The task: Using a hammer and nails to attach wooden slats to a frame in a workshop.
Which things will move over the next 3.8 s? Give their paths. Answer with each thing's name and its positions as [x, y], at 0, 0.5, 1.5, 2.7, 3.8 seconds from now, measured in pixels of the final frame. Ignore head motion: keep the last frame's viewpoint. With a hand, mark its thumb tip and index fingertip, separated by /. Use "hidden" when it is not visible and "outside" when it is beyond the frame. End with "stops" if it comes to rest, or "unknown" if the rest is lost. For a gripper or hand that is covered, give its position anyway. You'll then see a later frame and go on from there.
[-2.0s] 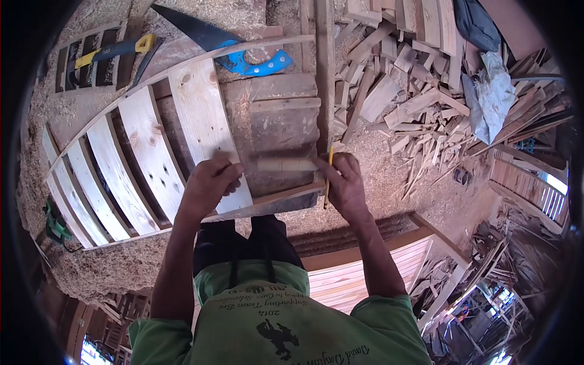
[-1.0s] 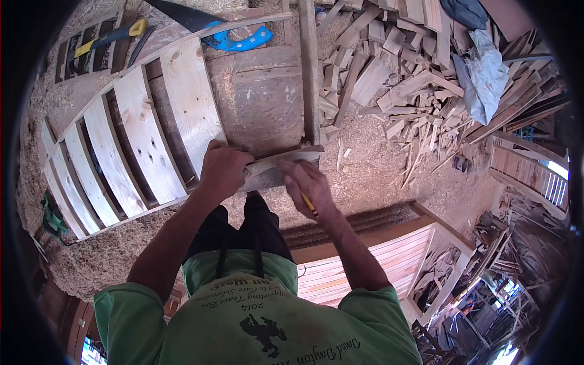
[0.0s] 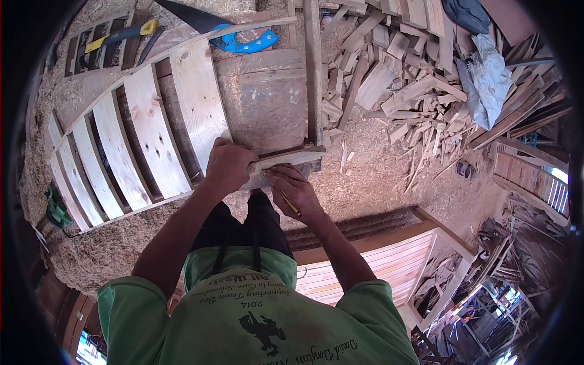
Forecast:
slatted wooden frame: [153, 135] [155, 130] [118, 151] [118, 151] [101, 121]
short knotty wooden slat: [54, 128] [54, 128] [54, 128] hidden [259, 283]
thin wooden spacer strip: [283, 161] [285, 158] [47, 126] [59, 101] [59, 101]
left hand: [249, 166]/[254, 160] [250, 163]/[257, 157] [59, 138]/[58, 136] unknown

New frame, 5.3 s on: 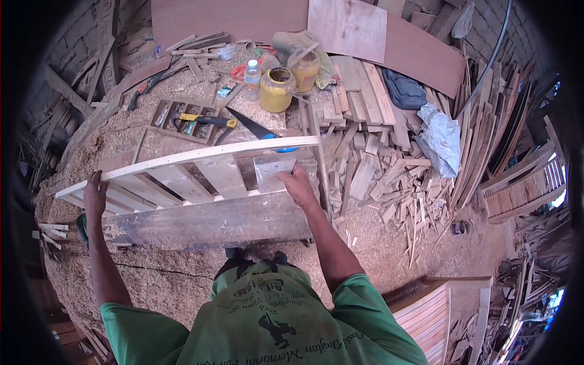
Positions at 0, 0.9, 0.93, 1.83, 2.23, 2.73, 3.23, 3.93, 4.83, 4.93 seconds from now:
slatted wooden frame: [182, 181] [179, 171] [180, 172] [186, 171] [187, 170] [184, 170] [190, 173] [175, 184] [174, 212] [174, 212]
left hand: [103, 182]/[98, 170] [248, 156]/[248, 128] [249, 156]/[248, 131] [251, 159]/[249, 141] [252, 153]/[249, 137] [248, 151]/[250, 136] [254, 148]/[250, 138] [261, 168]/[259, 157] [233, 192]/[246, 189] [224, 178]/[229, 175]
right hand: [278, 172]/[276, 159] [272, 164]/[273, 152] [271, 164]/[274, 151] [272, 143]/[279, 133] [272, 142]/[276, 129] [271, 141]/[273, 129] [268, 140]/[270, 138] [306, 160]/[315, 148] [230, 138]/[232, 124] [227, 141]/[230, 126]

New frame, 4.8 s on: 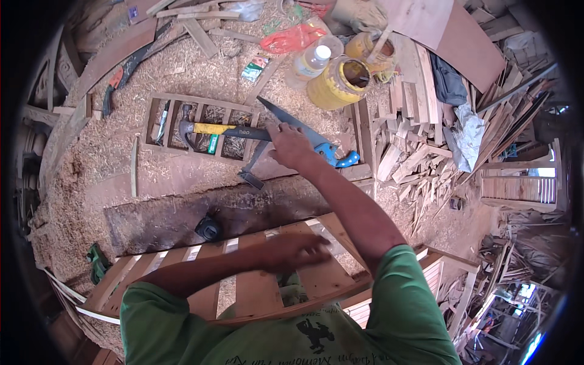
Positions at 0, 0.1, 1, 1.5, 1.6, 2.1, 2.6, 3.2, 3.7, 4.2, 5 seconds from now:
slatted wooden frame: [237, 278] [237, 278] [255, 267] [256, 265] [256, 262] [267, 249] [268, 272] [263, 280] [264, 280] [262, 280] [253, 277]
yellow and black claw hammer: [228, 130] [228, 130] [467, 170] [440, 237] [438, 238] [446, 238] [437, 226] [437, 299] [437, 286] [454, 300] [424, 249]
left hand: [321, 263]/[322, 242] [288, 226]/[289, 214] [239, 144]/[238, 139] [224, 141]/[228, 134] [220, 135]/[224, 129] [260, 178]/[253, 173] [347, 229]/[346, 221] [358, 215]/[353, 205] [360, 214]/[354, 205] [364, 217]/[360, 209] [336, 215]/[348, 190]
right hand: [271, 149]/[270, 127] [265, 149]/[265, 126] [436, 210]/[437, 206] [411, 249]/[419, 239] [409, 246]/[417, 235] [404, 227]/[406, 221] [401, 213]/[402, 200] [414, 271]/[428, 251] [418, 259]/[439, 245] [428, 268]/[457, 258] [403, 232]/[419, 210]

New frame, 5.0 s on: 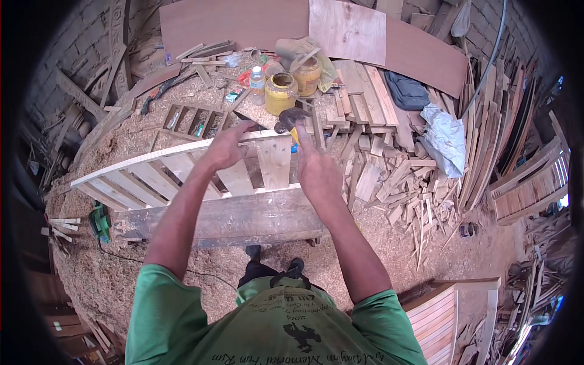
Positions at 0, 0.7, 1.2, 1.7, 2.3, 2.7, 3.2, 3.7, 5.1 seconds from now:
slatted wooden frame: [182, 173] [184, 172] [183, 173] [182, 175] [186, 173] [184, 176] [182, 177] [187, 175] [199, 175]
yellow and black claw hammer: [296, 135] [276, 206] [268, 206] [269, 202] [306, 158] [286, 127] [291, 109] [374, 85] [329, 167]
left hand: [249, 146]/[256, 128] [256, 151]/[254, 139] [255, 154]/[256, 140] [256, 154]/[256, 140] [262, 151]/[260, 140] [264, 151]/[260, 138] [264, 152]/[263, 140] [267, 153]/[264, 141] [207, 139]/[208, 139]
right hand: [304, 154]/[303, 124] [278, 205]/[277, 189] [264, 209]/[266, 195] [266, 207]/[268, 195] [306, 174]/[308, 145] [299, 141]/[295, 104] [302, 130]/[309, 88] [328, 121]/[352, 79] [317, 164]/[325, 164]

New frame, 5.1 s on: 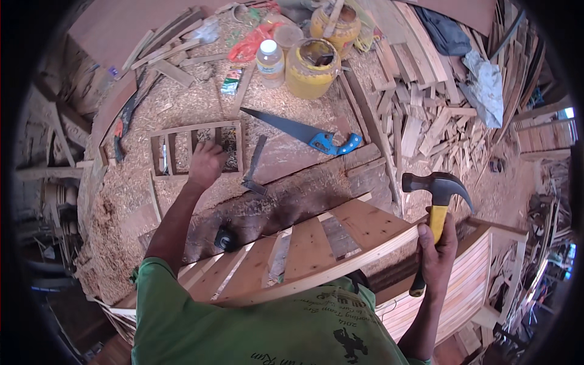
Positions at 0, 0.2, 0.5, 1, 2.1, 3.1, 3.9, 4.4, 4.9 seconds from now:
slatted wooden frame: [265, 265] [275, 252] [343, 245] [309, 244] [274, 278] [251, 277] [256, 274] [249, 273] [250, 275]
yellow and black claw hammer: [436, 226] [442, 231] [410, 206] [386, 182] [449, 235] [439, 223] [537, 274] [550, 261] [486, 239]
left hand: [222, 158]/[224, 157] [228, 160]/[230, 155] [216, 157]/[218, 142] [173, 138]/[171, 122] [375, 194]/[373, 186] [382, 191]/[374, 179] [372, 201]/[361, 178] [374, 201]/[364, 179] [378, 202]/[369, 183]
right hand: [423, 224]/[428, 215] [424, 227]/[432, 215] [395, 214]/[408, 198] [373, 196]/[389, 166] [443, 245]/[469, 212] [442, 233]/[456, 208] [495, 283]/[535, 268] [487, 266]/[524, 248] [462, 251]/[486, 236]

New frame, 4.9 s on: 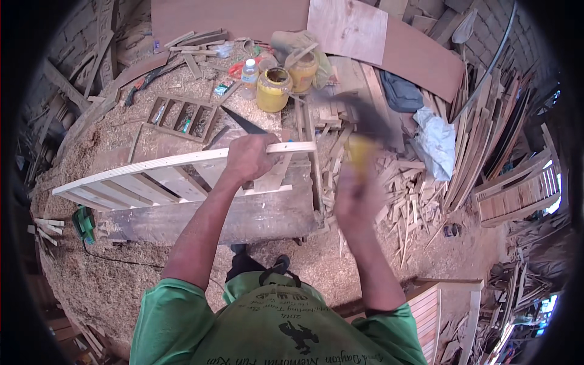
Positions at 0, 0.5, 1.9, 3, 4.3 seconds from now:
slatted wooden frame: [173, 178] [172, 178] [273, 163] [277, 179] [255, 191]
short knotty wooden slat: [273, 173] [273, 173] [423, 96] [182, 153] [171, 202]
yellow and black claw hammer: [360, 157] [311, 159] [339, 237] [340, 190] [329, 191]
left hand: [282, 156]/[279, 143] [281, 155]/[276, 121] [198, 117]/[184, 144] [260, 199]/[270, 205] [203, 131]/[201, 132]
right hand: [341, 175]/[353, 145] [324, 177]/[332, 147] [340, 231]/[331, 231] [334, 189]/[341, 176] [308, 185]/[314, 192]

